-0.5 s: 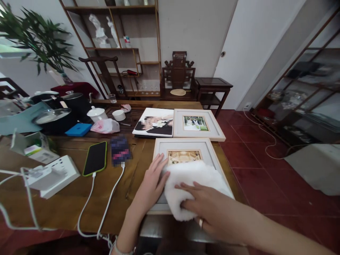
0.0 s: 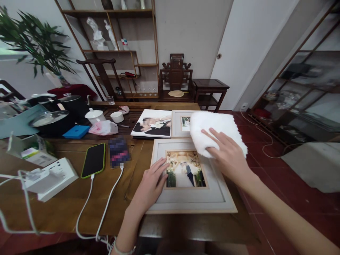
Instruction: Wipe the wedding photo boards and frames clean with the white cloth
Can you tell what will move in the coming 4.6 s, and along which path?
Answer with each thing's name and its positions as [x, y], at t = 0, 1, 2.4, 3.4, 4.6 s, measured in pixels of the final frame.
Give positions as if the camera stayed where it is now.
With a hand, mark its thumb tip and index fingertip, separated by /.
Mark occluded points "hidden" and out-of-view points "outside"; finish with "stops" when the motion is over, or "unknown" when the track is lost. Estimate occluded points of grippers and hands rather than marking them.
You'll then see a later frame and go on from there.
white fluffy cloth: [217, 135] [206, 150] [198, 147] [202, 141] [201, 159]
right hand: [217, 154]/[204, 154] [206, 166]/[191, 156] [200, 163]/[185, 156] [207, 156]/[189, 151] [200, 171]/[182, 166]

